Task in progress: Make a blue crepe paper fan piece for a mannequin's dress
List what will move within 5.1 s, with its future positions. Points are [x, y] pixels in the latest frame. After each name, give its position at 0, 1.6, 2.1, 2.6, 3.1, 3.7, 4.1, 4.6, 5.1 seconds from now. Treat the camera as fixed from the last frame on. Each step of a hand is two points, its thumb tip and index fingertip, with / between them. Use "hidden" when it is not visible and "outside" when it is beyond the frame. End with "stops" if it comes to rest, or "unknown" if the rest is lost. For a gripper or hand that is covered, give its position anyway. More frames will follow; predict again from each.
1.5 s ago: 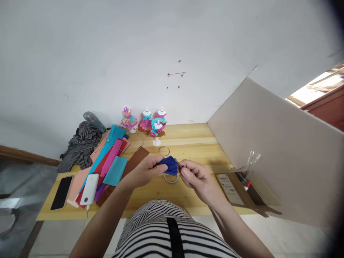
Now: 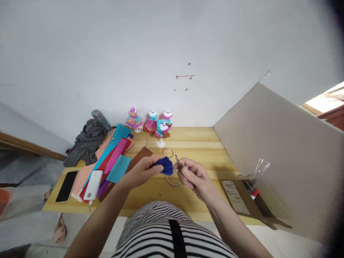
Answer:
pleated blue crepe paper fan: [166, 166] [169, 168] [162, 157] [163, 160] [163, 164] [161, 161] [163, 158] [164, 153] [159, 147]
blue-handled thread snips: [179, 163] [177, 166] [181, 162] [174, 163] [170, 164] [168, 165] [169, 162] [188, 152] [174, 162]
left hand: [165, 166]/[168, 170] [167, 165]/[166, 174] [159, 154]/[163, 158] [174, 167]/[170, 164] [169, 170]/[168, 170] [166, 170]/[167, 169] [169, 166]/[169, 164] [168, 158]/[169, 158] [161, 150]/[165, 152]
right hand: [182, 168]/[176, 171] [176, 168]/[177, 177] [179, 166]/[179, 171] [173, 158]/[170, 159] [175, 155]/[177, 151] [193, 161]/[198, 170] [186, 162]/[182, 166] [186, 149]/[181, 148] [173, 160]/[164, 151]

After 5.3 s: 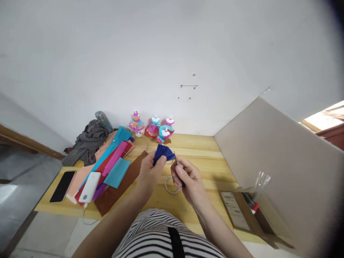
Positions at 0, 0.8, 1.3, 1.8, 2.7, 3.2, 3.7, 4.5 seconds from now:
pleated blue crepe paper fan: [164, 153] [164, 153] [172, 159] [175, 168] [171, 163] [166, 166] [162, 158] [162, 155]
blue-handled thread snips: [177, 168] [176, 171] [184, 159] [186, 159] [186, 160] [192, 160] [191, 168] [193, 167]
left hand: [167, 156]/[169, 158] [166, 154]/[168, 160] [174, 163]/[175, 164] [173, 168]/[173, 176] [170, 165]/[173, 170] [170, 174]/[169, 171] [172, 159]/[174, 156] [172, 161]/[172, 167]
right hand: [177, 165]/[169, 156] [177, 165]/[169, 164] [170, 163]/[171, 152] [170, 163]/[174, 163] [169, 165]/[171, 152] [175, 159]/[177, 159] [174, 161]/[175, 163] [176, 166]/[178, 159]

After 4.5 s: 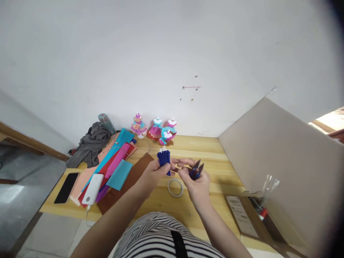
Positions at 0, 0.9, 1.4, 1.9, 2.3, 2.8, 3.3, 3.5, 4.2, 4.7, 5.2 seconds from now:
pleated blue crepe paper fan: [164, 158] [171, 173] [169, 171] [164, 163] [165, 162] [166, 163] [167, 164] [167, 165] [168, 165] [168, 165] [171, 167]
blue-handled thread snips: [196, 171] [181, 167] [187, 163] [180, 178] [179, 180] [182, 183] [183, 184] [182, 182] [182, 178] stops
left hand: [175, 165]/[174, 170] [176, 181]/[181, 172] [169, 174]/[171, 180] [170, 167]/[172, 165] [169, 164]/[171, 162] [170, 167]/[172, 165] [171, 167]/[173, 166] [172, 168]/[173, 168] [171, 168]/[173, 168] [172, 168]/[175, 169] [174, 171]/[175, 172]
right hand: [178, 169]/[181, 163] [167, 171]/[170, 171] [180, 165]/[174, 162] [182, 177]/[171, 169] [178, 176]/[169, 171] [179, 175]/[172, 175] [179, 174]/[172, 178] [179, 173]/[172, 177] [180, 173]/[173, 180] [184, 174]/[177, 180] [182, 173]/[177, 182]

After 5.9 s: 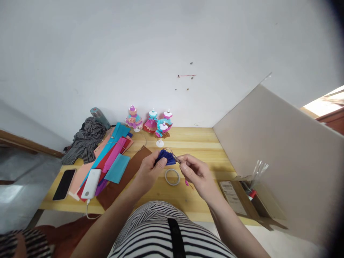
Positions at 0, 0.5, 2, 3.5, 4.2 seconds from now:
pleated blue crepe paper fan: [167, 157] [168, 158] [174, 161] [173, 155] [174, 159]
blue-handled thread snips: [179, 161] [179, 161] [185, 163] hidden [184, 154]
left hand: [166, 158]/[170, 160] [167, 159]/[165, 165] [174, 161]/[173, 167] [176, 159]/[176, 160] [171, 157]/[173, 164]
right hand: [180, 163]/[177, 165] [179, 163]/[178, 172] [187, 164]/[186, 174] unknown

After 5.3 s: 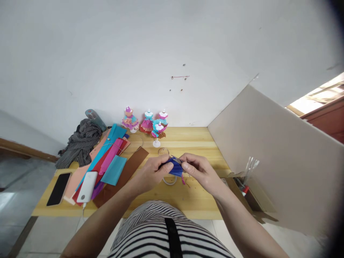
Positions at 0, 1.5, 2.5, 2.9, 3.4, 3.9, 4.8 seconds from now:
pleated blue crepe paper fan: [175, 168] [180, 174] [187, 178] [192, 176] [188, 159] [188, 153] [170, 151]
blue-handled thread snips: [179, 161] [186, 172] [193, 171] [200, 168] [202, 172] [211, 177] [204, 171]
left hand: [173, 164]/[170, 172] [178, 170]/[169, 176] [186, 172]/[176, 178] [190, 170]/[182, 176] [194, 167]/[191, 161] [200, 160]/[193, 161] [171, 155]/[168, 161]
right hand: [181, 163]/[181, 171] [187, 169]/[193, 181] [195, 174]/[197, 183] [203, 171]/[203, 183] [195, 169]/[199, 178] [205, 176]/[207, 178] [198, 167]/[201, 177]

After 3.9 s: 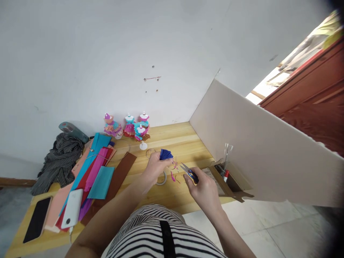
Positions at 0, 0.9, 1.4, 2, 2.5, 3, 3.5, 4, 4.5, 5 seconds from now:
pleated blue crepe paper fan: [166, 155] [145, 157] [135, 160] [121, 164] [111, 168] [113, 166] [118, 164] [121, 165] [122, 167] [119, 171]
blue-handled thread snips: [190, 173] [187, 168] [172, 160] [134, 160] [131, 170] [132, 171] [134, 173] [133, 178] [135, 179] [126, 173]
left hand: [177, 160]/[171, 162] [146, 161]/[145, 167] [135, 162]/[137, 168] [123, 167]/[128, 163] [111, 171]/[121, 169] [113, 167]/[122, 165] [118, 167]/[124, 164] [121, 168]/[124, 172] [122, 169]/[127, 167] [122, 172]/[126, 166]
right hand: [185, 174]/[187, 175] [180, 165]/[185, 174] [167, 162]/[166, 169] [119, 169]/[121, 161] [129, 167]/[122, 171] unknown

